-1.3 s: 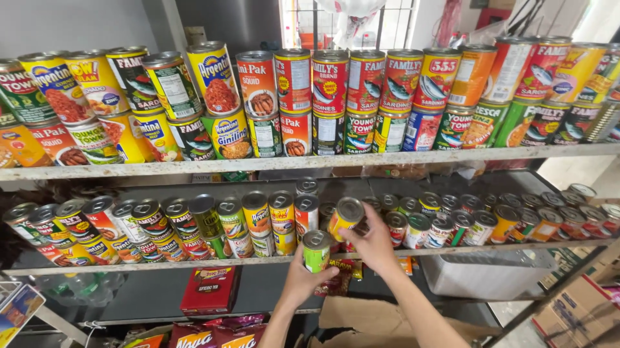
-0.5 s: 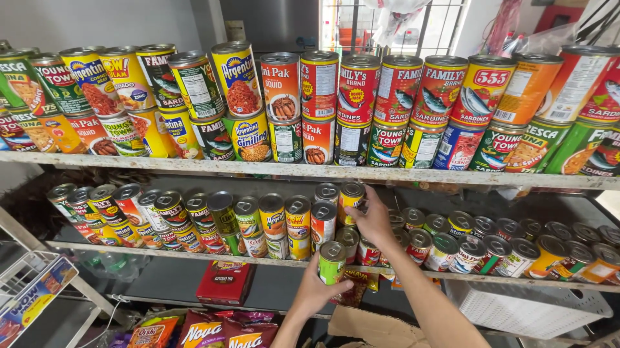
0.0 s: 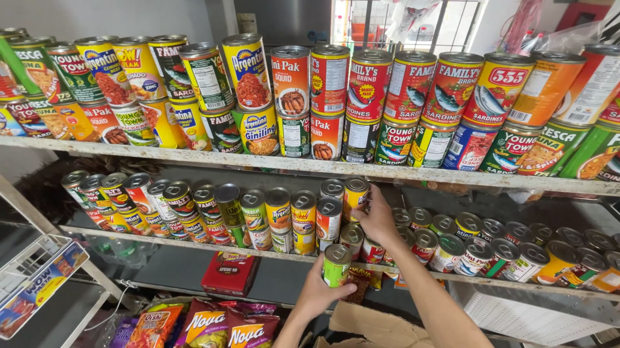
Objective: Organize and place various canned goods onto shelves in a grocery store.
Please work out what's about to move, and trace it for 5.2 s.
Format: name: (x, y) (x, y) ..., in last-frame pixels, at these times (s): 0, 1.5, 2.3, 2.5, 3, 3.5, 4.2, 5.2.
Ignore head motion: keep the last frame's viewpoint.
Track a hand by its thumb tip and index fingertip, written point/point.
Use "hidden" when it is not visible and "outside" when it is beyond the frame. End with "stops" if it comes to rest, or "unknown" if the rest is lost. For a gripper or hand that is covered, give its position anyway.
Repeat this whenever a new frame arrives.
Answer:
light green labeled can: (336, 266) (361, 232) (359, 226) (360, 226) (358, 227) (360, 224) (360, 224) hidden
left hand: (355, 288)/(341, 254) (364, 278)/(342, 240) (366, 273)/(344, 236) (366, 274)/(344, 237) (363, 285)/(344, 247) (345, 342)/(339, 310) outside outside
right hand: (352, 210)/(365, 184) (353, 247)/(370, 217) (354, 239)/(369, 212) (354, 240)/(369, 212) (357, 243)/(375, 215) (378, 343)/(380, 323) outside outside

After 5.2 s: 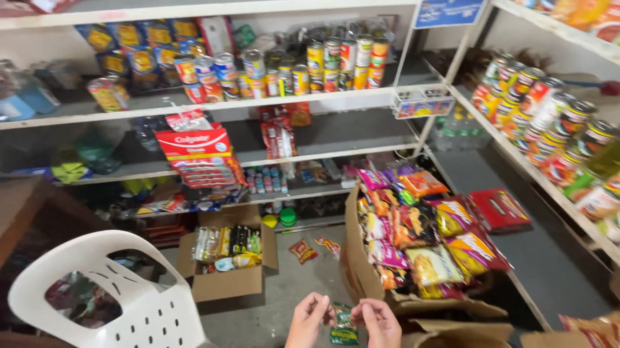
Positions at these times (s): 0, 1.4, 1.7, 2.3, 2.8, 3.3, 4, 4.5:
dark green Young's Town sardines can: (286, 82) (286, 82) (286, 82) (286, 82) (286, 82) (279, 86) (288, 107) (309, 133)
left hand: (325, 298)/(327, 307) (282, 215)/(279, 213) (296, 190)/(292, 190) (284, 115)/(278, 106) (282, 110)/(271, 96) (286, 110)/(272, 92) (295, 127)/(284, 106) (312, 152)/(305, 134)
right hand: (366, 306)/(362, 301) (291, 214)/(290, 213) (299, 192)/(298, 190) (297, 126)/(297, 125) (286, 106)/(291, 96) (288, 109)/(291, 93) (296, 126)/(300, 111) (315, 153)/(322, 139)

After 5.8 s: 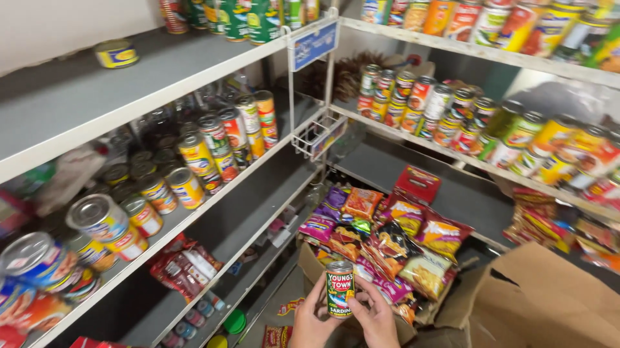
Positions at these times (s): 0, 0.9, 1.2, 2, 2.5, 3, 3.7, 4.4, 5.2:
dark green Young's Town sardines can: (340, 289) outside outside outside outside outside outside outside outside
left hand: (349, 313)/(327, 271) outside/(499, 345) outside outside outside outside outside outside outside
right hand: (350, 302)/(355, 278) outside outside outside outside outside outside outside outside

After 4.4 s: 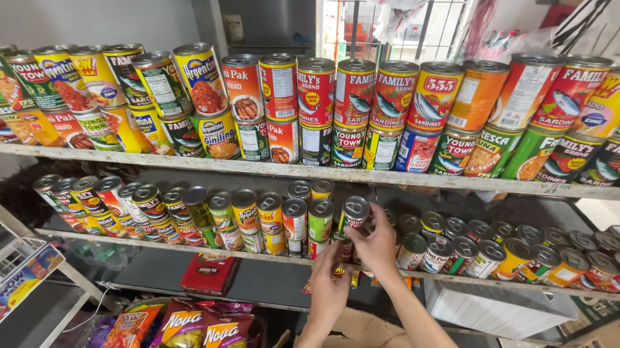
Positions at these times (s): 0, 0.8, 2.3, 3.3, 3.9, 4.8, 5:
dark green Young's Town sardines can: (354, 217) (346, 200) (348, 200) (343, 206) (343, 206) hidden hidden
left hand: (349, 268)/(337, 240) (349, 268)/(337, 240) (350, 279)/(340, 249) (307, 324)/(301, 297) outside outside outside
right hand: (348, 229)/(365, 205) (342, 210)/(354, 188) (345, 213)/(356, 186) (338, 314)/(331, 297) outside outside outside

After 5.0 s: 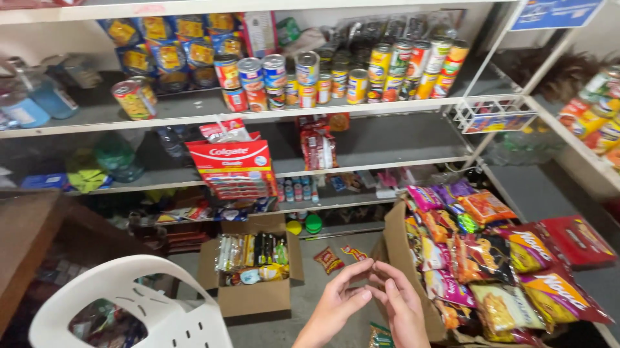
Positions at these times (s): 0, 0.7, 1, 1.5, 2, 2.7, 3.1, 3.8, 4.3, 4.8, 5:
yellow Argentina meat loaf can: (356, 87) (356, 87) (356, 87) (356, 87) (356, 87) (356, 87) (352, 88) (360, 95) (384, 127) (415, 167) (431, 188)
left hand: (369, 295)/(370, 264) (333, 251)/(332, 227) (353, 218)/(351, 200) (358, 176)/(355, 164) (349, 135)/(348, 125) (349, 109)/(341, 93) (346, 106)/(345, 84) (356, 112)/(351, 91) (377, 140)/(371, 121) (407, 178)/(403, 164) (419, 194)/(420, 181)
right hand: (390, 281)/(379, 265) (352, 242)/(342, 232) (368, 213)/(359, 205) (371, 173)/(362, 167) (359, 133)/(356, 126) (356, 111)/(365, 99) (353, 115)/(364, 97) (360, 119)/(375, 101) (382, 147)/(398, 130) (416, 185)/(430, 172) (432, 204)/(447, 194)

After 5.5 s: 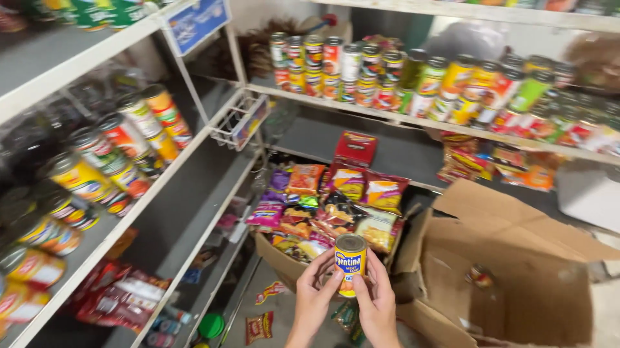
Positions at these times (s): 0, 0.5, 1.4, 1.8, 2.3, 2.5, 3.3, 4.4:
yellow Argentina meat loaf can: (350, 265) (464, 296) outside outside (617, 204) (610, 174) (587, 110) (572, 90)
left hand: (341, 273)/(335, 248) (449, 300)/(445, 272) (596, 323)/(579, 293) (606, 287)/(591, 261) (586, 215)/(573, 196) (579, 186)/(567, 170) (559, 135)/(553, 122) (551, 133)/(544, 113)
right hand: (356, 275)/(366, 249) (464, 308)/(480, 284) (619, 335)/outside outside (600, 223)/(619, 200) (591, 194)/(616, 170) (565, 128)/(590, 105) (552, 108)/(576, 85)

